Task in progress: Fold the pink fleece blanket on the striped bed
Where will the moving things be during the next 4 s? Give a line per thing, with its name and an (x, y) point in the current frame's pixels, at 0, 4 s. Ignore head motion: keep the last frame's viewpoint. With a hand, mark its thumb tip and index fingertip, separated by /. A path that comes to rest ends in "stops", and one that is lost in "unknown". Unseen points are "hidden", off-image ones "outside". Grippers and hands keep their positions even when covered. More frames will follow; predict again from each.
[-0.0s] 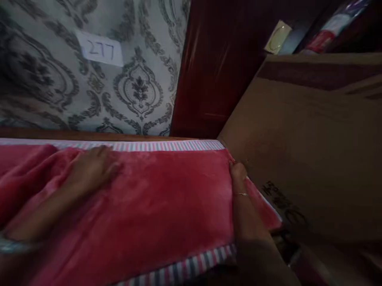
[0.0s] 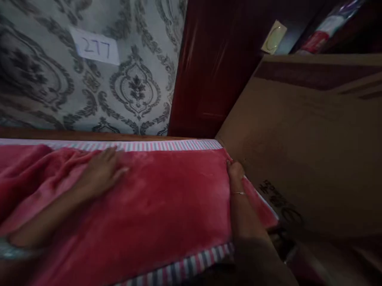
pink fleece blanket: (142, 209) (137, 201)
left hand: (119, 168)/(115, 152) (163, 165)/(167, 168)
right hand: (228, 162)/(232, 165) (237, 192)/(235, 177)

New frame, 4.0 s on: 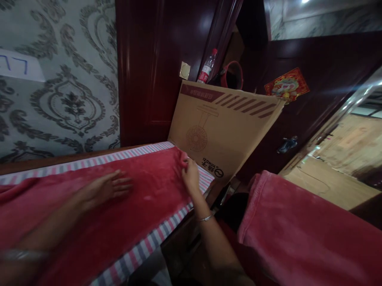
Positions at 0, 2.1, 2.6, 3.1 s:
pink fleece blanket: (104, 211) (4, 263) (5, 268) outside
left hand: (125, 171)/(129, 173) (63, 191)/(58, 173) (128, 255)/(135, 229) (126, 237)/(135, 225)
right hand: (186, 172)/(183, 163) outside (153, 172)/(152, 171) (132, 172)/(131, 173)

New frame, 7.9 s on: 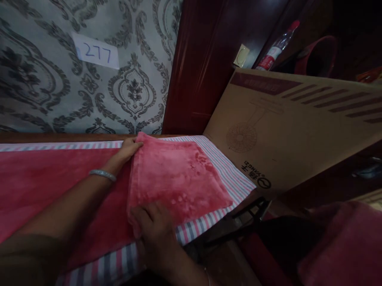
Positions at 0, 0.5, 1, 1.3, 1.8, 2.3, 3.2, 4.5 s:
pink fleece blanket: (128, 191) (129, 187) (133, 188) (133, 188) (124, 189) (115, 191) (116, 191) (97, 210)
left hand: (143, 144)/(143, 145) (136, 147)/(134, 145) (141, 140)/(134, 132) (174, 170)/(173, 157) (169, 169)/(165, 157) (146, 170)/(143, 160) (157, 184)/(157, 178) (124, 174)/(121, 163)
right hand: (137, 226)/(129, 216) (125, 232)/(122, 222) (157, 205)/(157, 188) (186, 156)/(189, 144) (186, 159)/(188, 151) (188, 160)/(189, 152) (177, 164)/(175, 154) (180, 153)/(182, 147)

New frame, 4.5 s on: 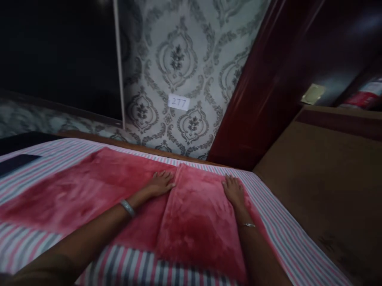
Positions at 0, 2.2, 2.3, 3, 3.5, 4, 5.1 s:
pink fleece blanket: (149, 207) (197, 210) (199, 213) (202, 214) (197, 212) (200, 213) (199, 207)
left hand: (174, 185)/(173, 175) (183, 175)/(183, 167) (183, 183)/(184, 172) (196, 192)/(198, 179) (211, 183)/(211, 174) (214, 182)/(215, 173) (215, 179)/(212, 168)

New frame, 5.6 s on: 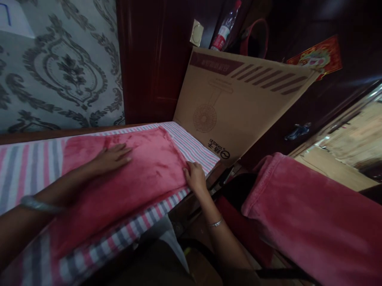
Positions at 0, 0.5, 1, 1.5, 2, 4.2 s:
pink fleece blanket: (124, 181) (126, 172) (127, 173) (126, 185) (130, 182) (94, 166)
left hand: (129, 157)/(129, 148) (128, 207)/(134, 182) (128, 212)/(136, 186) (126, 146)/(128, 139) (114, 146)/(110, 140) outside
right hand: (185, 169)/(186, 162) (191, 169)/(188, 168) (150, 151)/(152, 138) (145, 133)/(147, 125) (152, 138)/(154, 133) (154, 118)/(152, 109)

